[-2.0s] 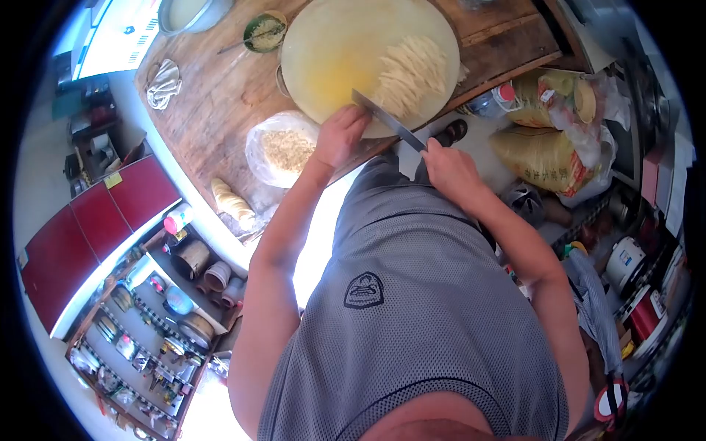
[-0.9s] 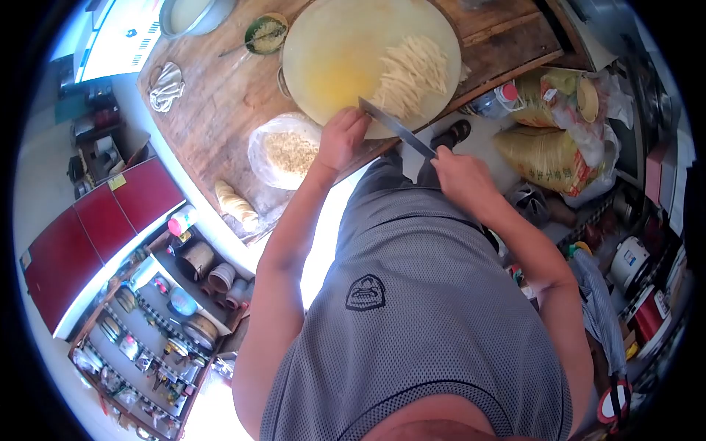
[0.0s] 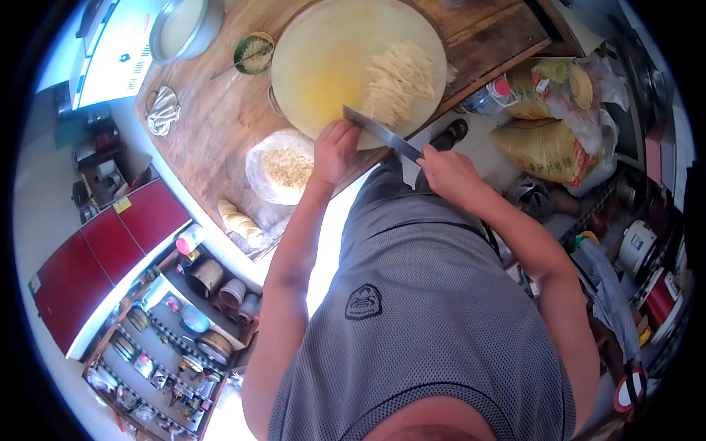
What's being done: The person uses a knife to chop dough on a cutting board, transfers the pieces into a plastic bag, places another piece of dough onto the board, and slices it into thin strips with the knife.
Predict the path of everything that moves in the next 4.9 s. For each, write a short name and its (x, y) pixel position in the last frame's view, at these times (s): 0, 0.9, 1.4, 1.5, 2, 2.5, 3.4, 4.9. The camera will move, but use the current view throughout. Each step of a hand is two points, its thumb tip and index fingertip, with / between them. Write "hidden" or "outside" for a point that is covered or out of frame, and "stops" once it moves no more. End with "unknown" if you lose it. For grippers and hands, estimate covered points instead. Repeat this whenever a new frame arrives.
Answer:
steel cleaver with black handle: (384, 135) (416, 132) (429, 129) (429, 131) (443, 118) (454, 43) (422, 53) (402, 104)
pile of thin pale yellow strips: (398, 82) (398, 82) (398, 82) (398, 82) (398, 82) (398, 82) (394, 72) (386, 70)
left hand: (355, 136)/(360, 130) (337, 112)/(340, 106) (397, 112)/(401, 109) (400, 108)/(402, 105) (364, 104)/(367, 102) (386, 121)/(348, 131) (418, 77)/(371, 89) (376, 47)/(365, 29)
right hand: (422, 162)/(431, 161) (459, 161)/(463, 160) (459, 154)/(461, 151) (460, 155)/(462, 152) (489, 142)/(495, 134) (493, 61)/(497, 66) (451, 64)/(458, 72) (402, 128)/(403, 138)

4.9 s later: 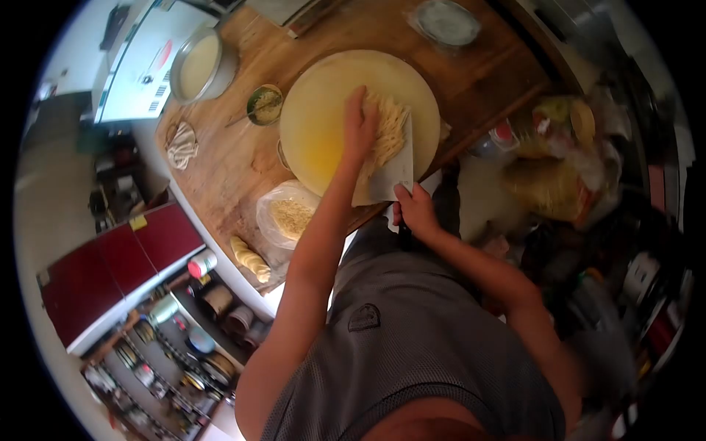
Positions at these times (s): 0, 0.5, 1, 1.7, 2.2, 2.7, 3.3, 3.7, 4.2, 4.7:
steel cleaver with black handle: (397, 163) (369, 178) (368, 185) (412, 186) (435, 147) (444, 121) (438, 119) (444, 125) (445, 124) (441, 130)
pile of thin pale yellow strips: (383, 130) (372, 146) (369, 130) (360, 116) (358, 110) (361, 114) (353, 124) stops
left hand: (373, 108)/(364, 89) (383, 110)/(377, 83) (397, 137)/(365, 103) (381, 118)/(359, 90) (384, 106)/(372, 79) (363, 113)/(341, 89) (362, 166)/(356, 167) (347, 160)/(345, 162) (322, 168)/(313, 160) (329, 165)/(319, 166)
right hand: (396, 186)/(397, 195) (360, 197)/(359, 204) (351, 192)/(351, 199) (412, 221)/(409, 226) (439, 179)/(438, 186) (452, 153)/(453, 160) (450, 146)/(451, 153) (457, 153)/(457, 160) (457, 152)/(457, 158) (454, 157)/(454, 165)

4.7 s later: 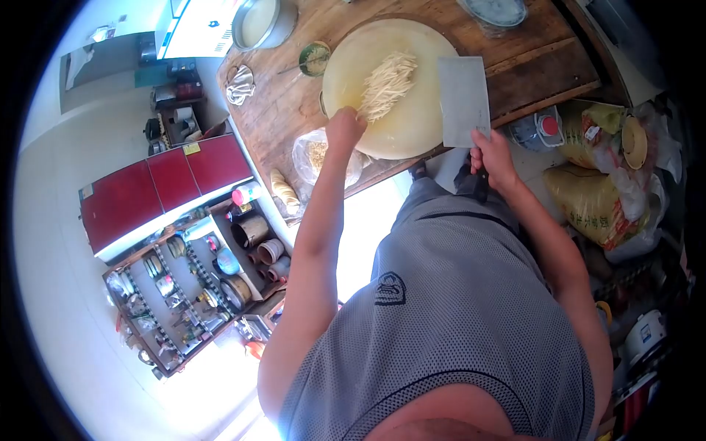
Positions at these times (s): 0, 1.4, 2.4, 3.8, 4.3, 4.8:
steel cleaver with black handle: (464, 103) (467, 103) (465, 107) (442, 106) (426, 101) (403, 102)
left hand: (361, 118)/(354, 118) (340, 117)/(336, 114) (350, 100)/(347, 100) (379, 103)/(374, 97) (374, 100)/(367, 95) (381, 97)/(362, 72)
right hand: (473, 130)/(473, 138) (473, 133)/(474, 138) (471, 139)/(472, 144) (440, 137)/(439, 143) (412, 130)/(410, 135) (388, 130)/(388, 135)

